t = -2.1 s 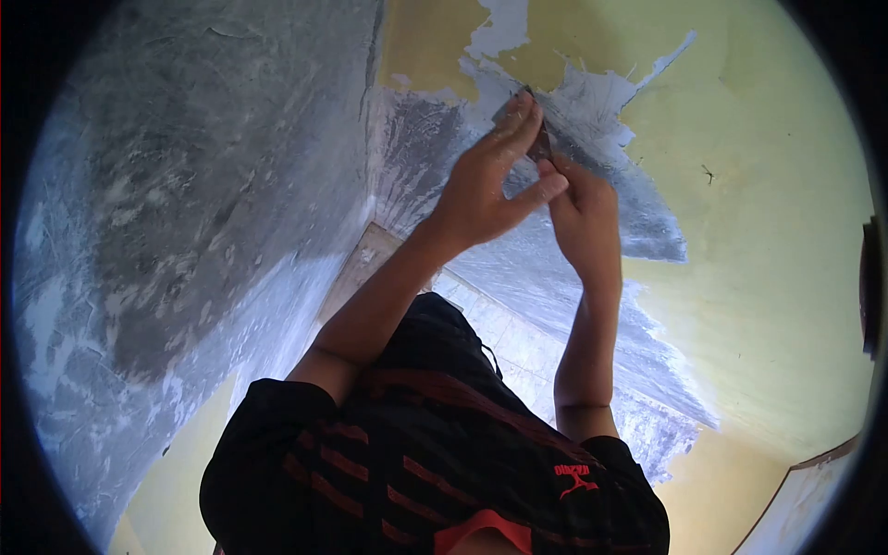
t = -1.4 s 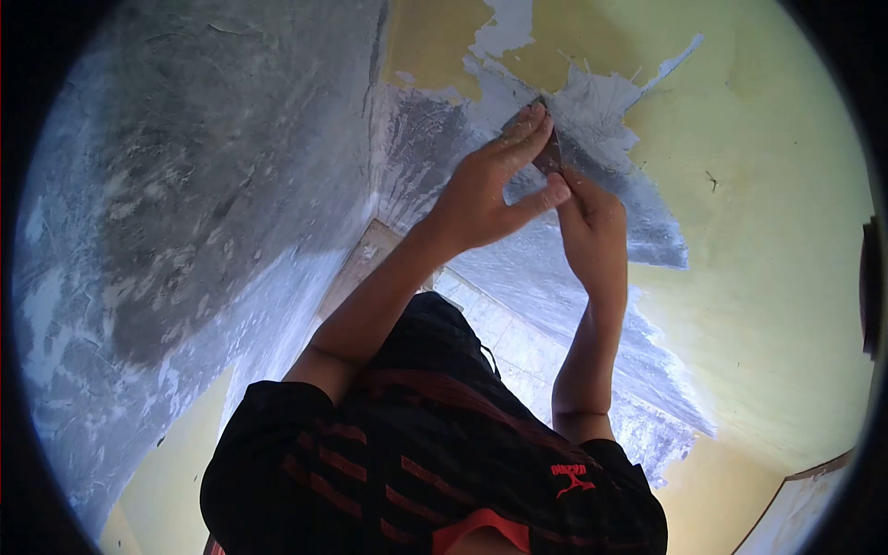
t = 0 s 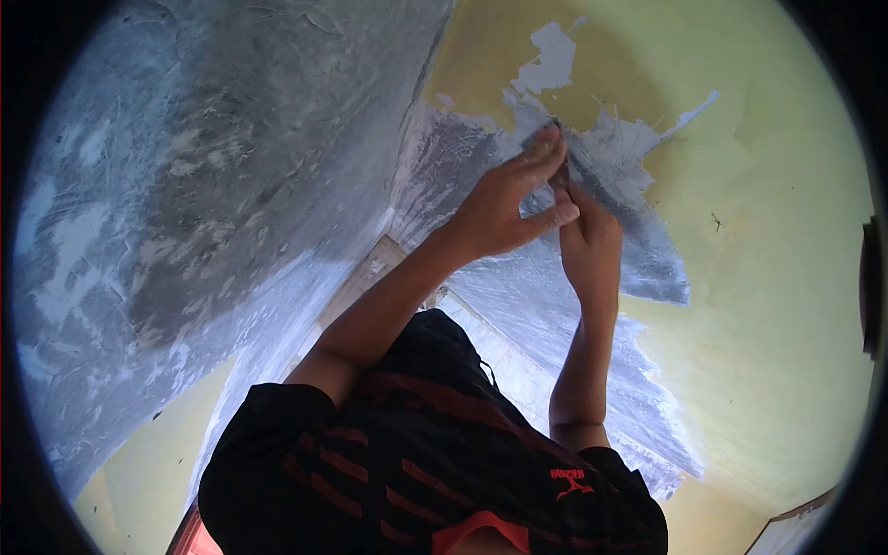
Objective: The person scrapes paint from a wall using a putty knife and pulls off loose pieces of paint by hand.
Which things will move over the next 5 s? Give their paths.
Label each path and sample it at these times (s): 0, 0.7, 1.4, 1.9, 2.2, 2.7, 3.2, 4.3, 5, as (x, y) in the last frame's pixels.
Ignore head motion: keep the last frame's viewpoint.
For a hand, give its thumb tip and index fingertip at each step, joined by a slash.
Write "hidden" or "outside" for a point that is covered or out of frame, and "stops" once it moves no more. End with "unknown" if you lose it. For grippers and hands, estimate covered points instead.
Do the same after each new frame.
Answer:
metal putty knife: (559, 171) (544, 159) (546, 156) (538, 146) (544, 155) (609, 181) (600, 175) (599, 195) (584, 182)
left hand: (568, 206)/(558, 144) (561, 199)/(543, 131) (560, 189)/(543, 129) (548, 174)/(541, 118) (554, 189)/(544, 126) (612, 239)/(602, 156) (608, 226)/(596, 148) (601, 230)/(594, 161) (594, 224)/(584, 158)
right hand: (564, 199)/(563, 183) (551, 188)/(551, 177) (554, 184)/(551, 170) (552, 175)/(549, 168) (555, 184)/(555, 178) (617, 212)/(617, 214) (608, 207)/(608, 209) (607, 221)/(602, 229) (595, 209)/(592, 215)

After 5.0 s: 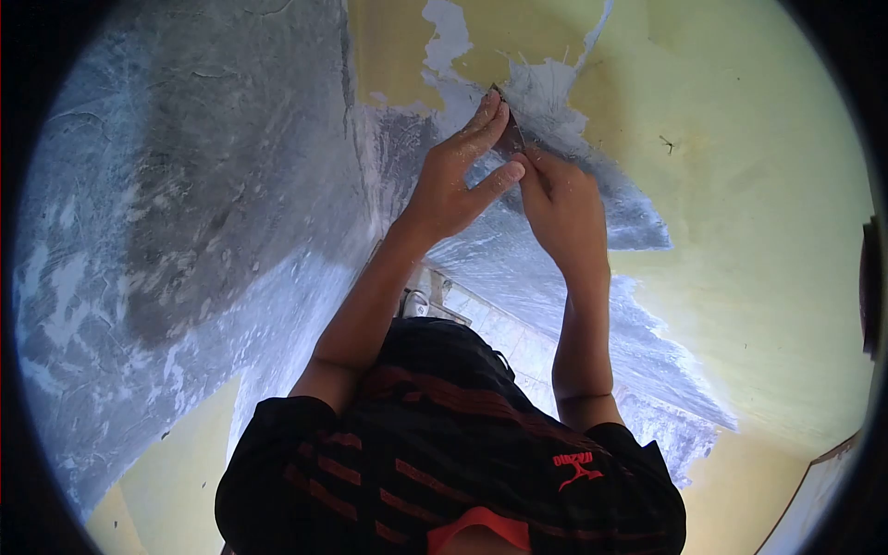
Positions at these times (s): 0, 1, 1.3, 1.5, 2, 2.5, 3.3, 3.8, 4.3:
metal putty knife: (509, 137) (518, 148) (521, 152) (499, 136) (499, 134) (498, 139) (497, 136) (483, 133) (478, 121)
left hand: (526, 177)/(506, 114) (524, 189)/(506, 119) (528, 193)/(511, 122) (518, 177)/(498, 111) (510, 171)/(494, 110) (509, 170)/(492, 113) (507, 170)/(487, 107) (498, 166)/(478, 104) (499, 166)/(474, 98)
right hand: (526, 162)/(528, 170) (523, 170)/(525, 174) (525, 174)/(526, 179) (517, 163)/(518, 168) (512, 159)/(513, 164) (506, 161)/(507, 162) (504, 153)/(503, 154) (493, 159)/(494, 153) (492, 147)/(495, 151)

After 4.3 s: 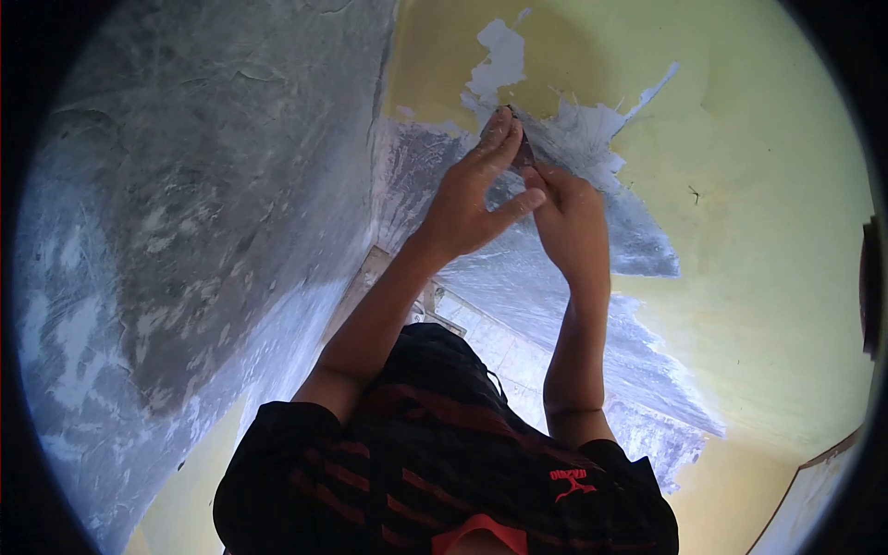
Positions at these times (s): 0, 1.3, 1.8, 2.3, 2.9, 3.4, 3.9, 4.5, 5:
metal putty knife: (523, 155) (518, 154) (511, 148) (563, 192) (553, 172) (553, 171) (547, 167) (547, 169) (560, 180)
left hand: (545, 204)/(519, 130) (531, 188)/(514, 130) (528, 183)/(511, 121) (572, 233)/(557, 162) (568, 211)/(545, 141) (574, 219)/(547, 147) (568, 215)/(543, 142) (567, 219)/(541, 141) (570, 223)/(551, 150)
right hand: (536, 183)/(535, 185) (533, 180)/(529, 182) (525, 173)/(523, 178) (567, 216)/(564, 214) (570, 199)/(565, 200) (569, 196)/(564, 202) (565, 196)/(559, 197) (560, 198)/(557, 199) (562, 203)/(557, 201)

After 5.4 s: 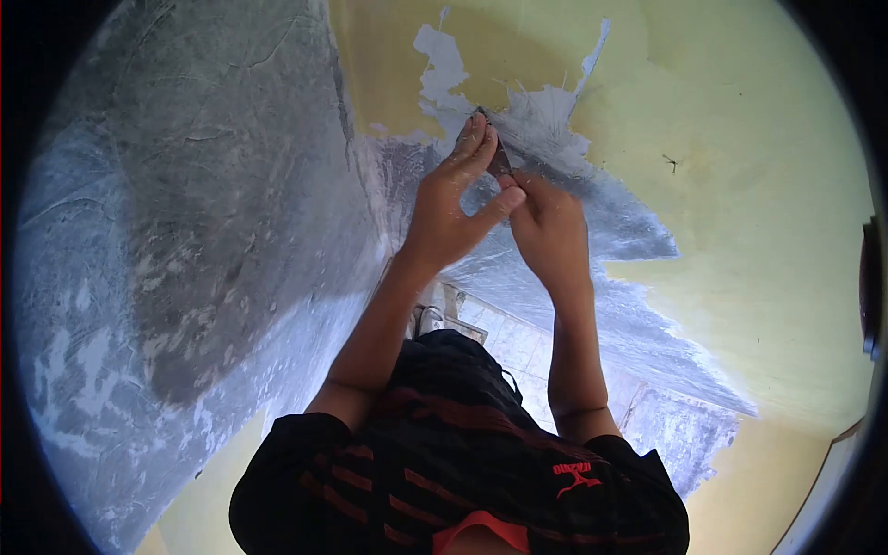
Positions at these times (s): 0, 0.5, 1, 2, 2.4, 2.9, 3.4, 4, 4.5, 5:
metal putty knife: (498, 161) (508, 164) (496, 160) (464, 142) (447, 127) (434, 93) (461, 118) (450, 75) (451, 176) (482, 48)
left hand: (523, 198)/(496, 135) (521, 196)/(496, 136) (505, 189)/(487, 132) (488, 188)/(465, 118) (485, 186)/(465, 116) (486, 158)/(461, 86) (507, 187)/(474, 110) (489, 138)/(460, 60) (487, 236)/(439, 161) (517, 125)/(470, 47)
right hand: (518, 191)/(517, 189) (514, 185)/(513, 181) (510, 181)/(509, 181) (470, 173)/(469, 164) (451, 160)/(448, 154) (442, 131)/(436, 126) (469, 163)/(467, 155) (452, 116)/(450, 109) (464, 206)/(464, 193) (498, 95)/(493, 97)

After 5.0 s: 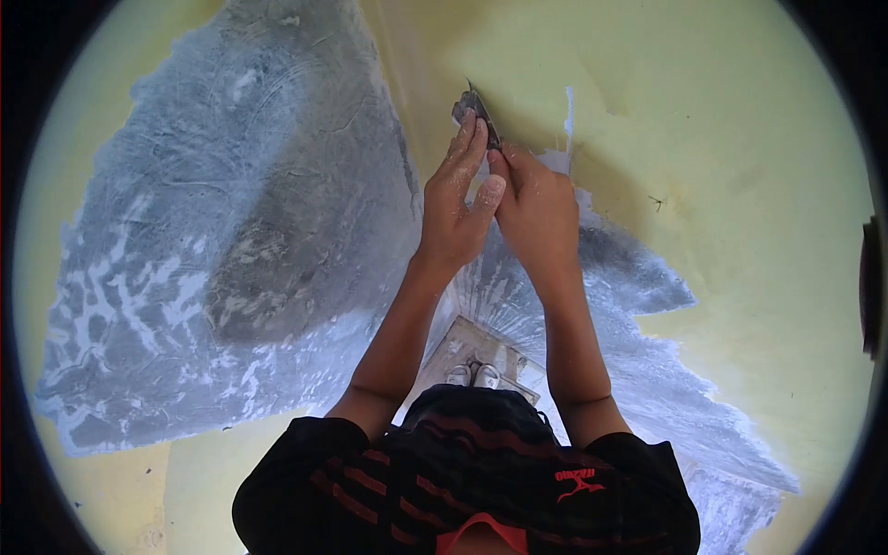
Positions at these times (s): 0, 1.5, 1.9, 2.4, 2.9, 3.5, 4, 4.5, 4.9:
metal putty knife: (484, 125) (441, 94) (434, 88) (426, 85) (434, 116) (439, 115) (435, 112) stops
left hand: (502, 180)/(480, 124) (465, 124)/(441, 92) (477, 131)/(447, 93) (449, 122)/(426, 83) (446, 126)/(424, 90) (425, 137)/(401, 96) (428, 168)/(412, 112) (441, 160)/(420, 102) (421, 155)/(404, 103)
right hand: (498, 159)/(501, 161) (454, 122)/(461, 125) (448, 116)/(453, 114) (430, 106)/(444, 110) (438, 131)/(440, 130) (433, 129)/(435, 125) (428, 126)/(428, 120) (419, 123)/(428, 109) (423, 117)/(415, 119)

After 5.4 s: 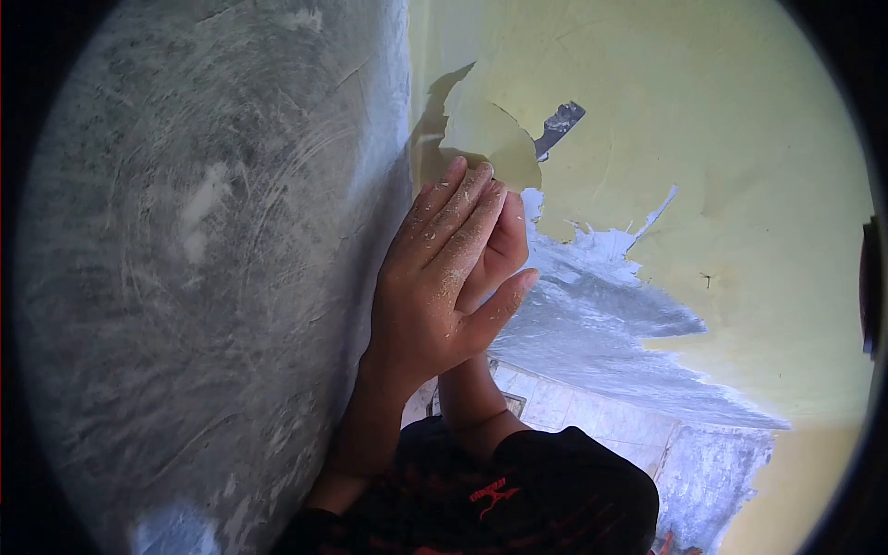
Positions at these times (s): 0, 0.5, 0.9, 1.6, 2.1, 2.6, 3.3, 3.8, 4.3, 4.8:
metal putty knife: (484, 169) (487, 164) (491, 160) (493, 160) (460, 181) (468, 183) (460, 185) (466, 181) (488, 179) hidden
left hand: (528, 275)/(497, 190) (519, 272)/(492, 185) (521, 274)/(497, 186) (523, 287)/(504, 195) (519, 294)/(497, 211) (508, 290)/(497, 214) (503, 290)/(487, 226) (501, 286)/(488, 221) (502, 280)/(487, 220) (548, 278)/(546, 223)
right hand: (479, 192)/(462, 192) (476, 186)/(459, 187) (464, 182)/(449, 182) (483, 176)/(467, 176) (453, 201)/(441, 191) (454, 201)/(440, 194) (457, 209)/(439, 198) (458, 199)/(445, 179) (494, 184)/(484, 167) (499, 185)/(483, 180)

